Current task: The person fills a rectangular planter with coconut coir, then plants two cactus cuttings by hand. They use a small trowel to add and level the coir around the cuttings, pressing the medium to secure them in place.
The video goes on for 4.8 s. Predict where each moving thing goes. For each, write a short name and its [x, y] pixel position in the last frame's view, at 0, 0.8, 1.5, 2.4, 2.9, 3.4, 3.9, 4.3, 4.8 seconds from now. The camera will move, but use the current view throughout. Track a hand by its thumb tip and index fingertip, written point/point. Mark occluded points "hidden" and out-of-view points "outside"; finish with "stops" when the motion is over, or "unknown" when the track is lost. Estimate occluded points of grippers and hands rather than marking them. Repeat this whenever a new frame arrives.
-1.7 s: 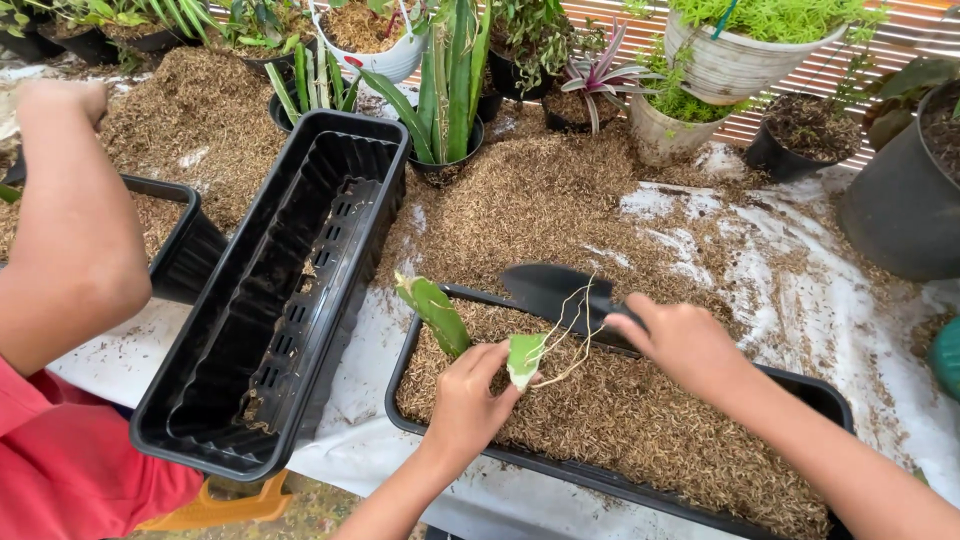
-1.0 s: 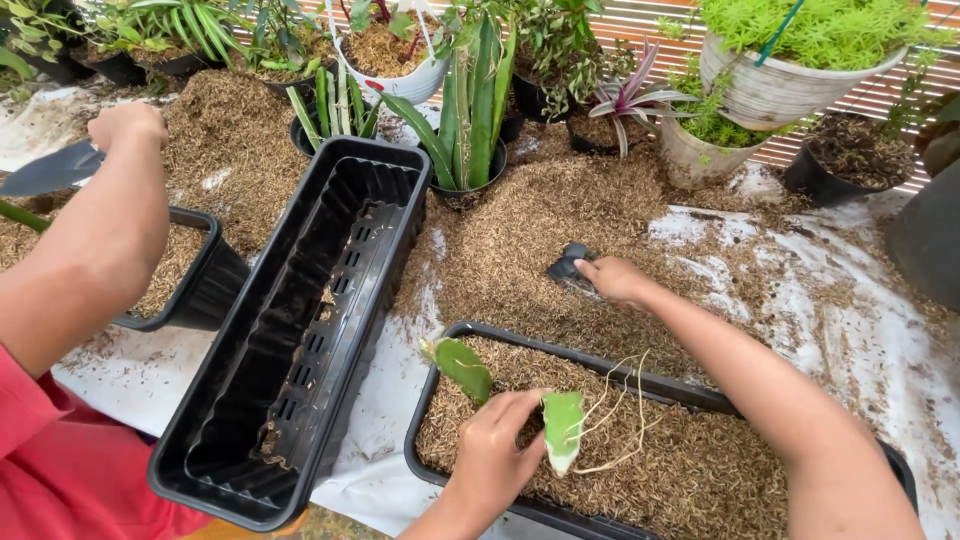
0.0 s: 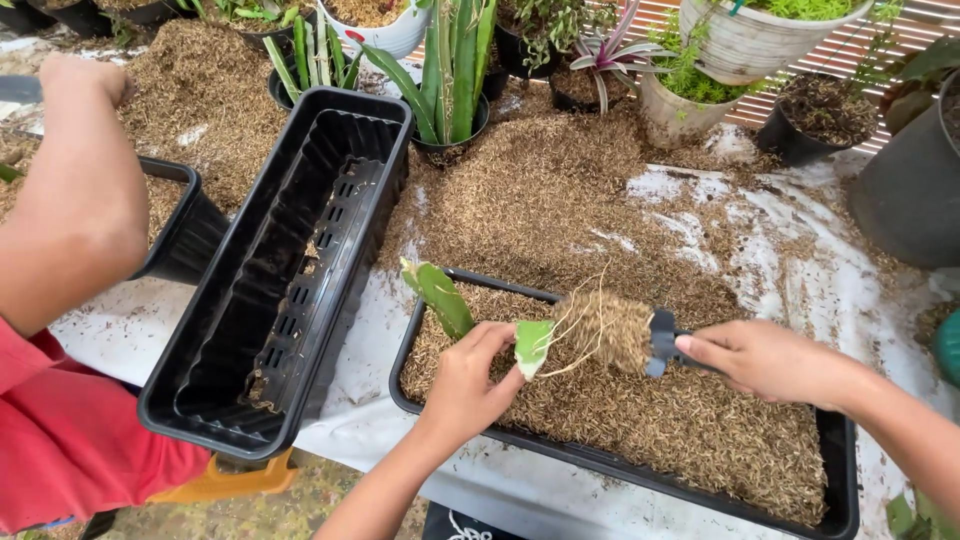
small black trowel: [648, 339] [595, 432] [618, 368] [590, 228] [623, 208] [592, 214] [611, 304] [615, 328] [620, 383]
green cactus cutting with long pale roots: [531, 345] [528, 336] [522, 331] [511, 340] [513, 349] [513, 348] [514, 339] stops
left hand: [526, 360]/[527, 325] [511, 349]/[519, 330] [535, 415]/[509, 361] [531, 387]/[505, 338] [533, 396]/[501, 392] [517, 394]/[503, 374] [513, 387]/[498, 348] [519, 375]/[500, 319] [515, 410]/[502, 358]
right hand: [684, 348]/[696, 384] [639, 433]/[693, 472] [660, 394]/[664, 433] [622, 240]/[634, 259] [653, 229]/[651, 242] [617, 227]/[614, 241] [668, 304]/[651, 306] [655, 350]/[675, 326] [673, 426]/[671, 420]

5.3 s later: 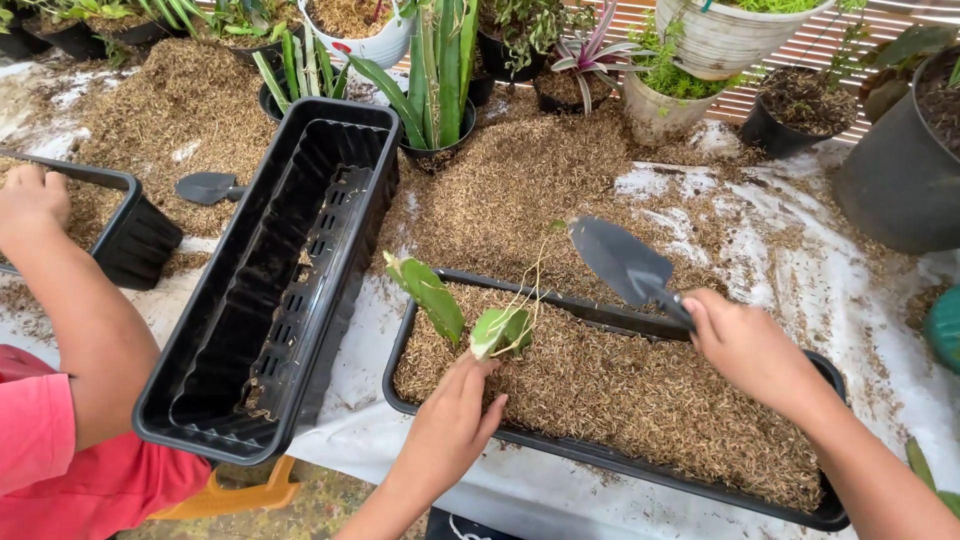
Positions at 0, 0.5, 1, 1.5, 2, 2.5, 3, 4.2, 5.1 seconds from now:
small black trowel: [633, 270] [571, 238] stops
left hand: [504, 399]/[495, 369] [526, 390]/[498, 311] [513, 369]/[488, 311] [474, 372]/[485, 306] [486, 369]/[478, 304] [568, 442]/[524, 383] [593, 465]/[591, 427] [549, 424]/[536, 398] [528, 448]/[521, 408]
right hand: [689, 306]/[685, 328] [607, 232]/[593, 223] [511, 380]/[522, 297] [516, 373]/[504, 319] [515, 370]/[510, 313] [656, 381]/[596, 372] [612, 407]/[569, 396] [582, 426]/[547, 401] [638, 397]/[626, 358]

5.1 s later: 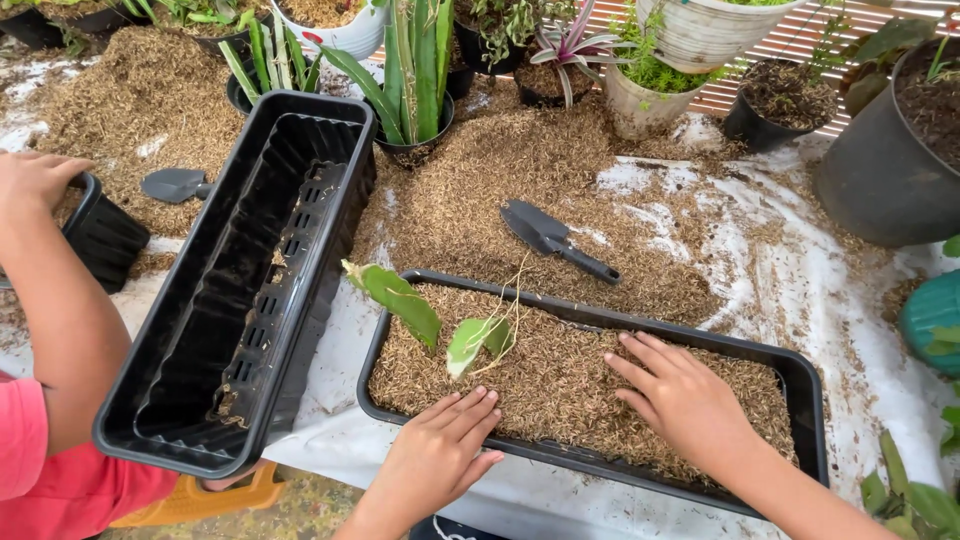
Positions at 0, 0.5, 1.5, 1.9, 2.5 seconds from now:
left hand: [506, 454]/[500, 413] [457, 457]/[472, 429] [483, 366]/[477, 347] [479, 356]/[478, 350] [509, 365]/[489, 324]
right hand: [618, 398]/[606, 358] [527, 407]/[506, 381] [507, 380]/[496, 327] [514, 371]/[502, 336] [521, 370]/[508, 334]

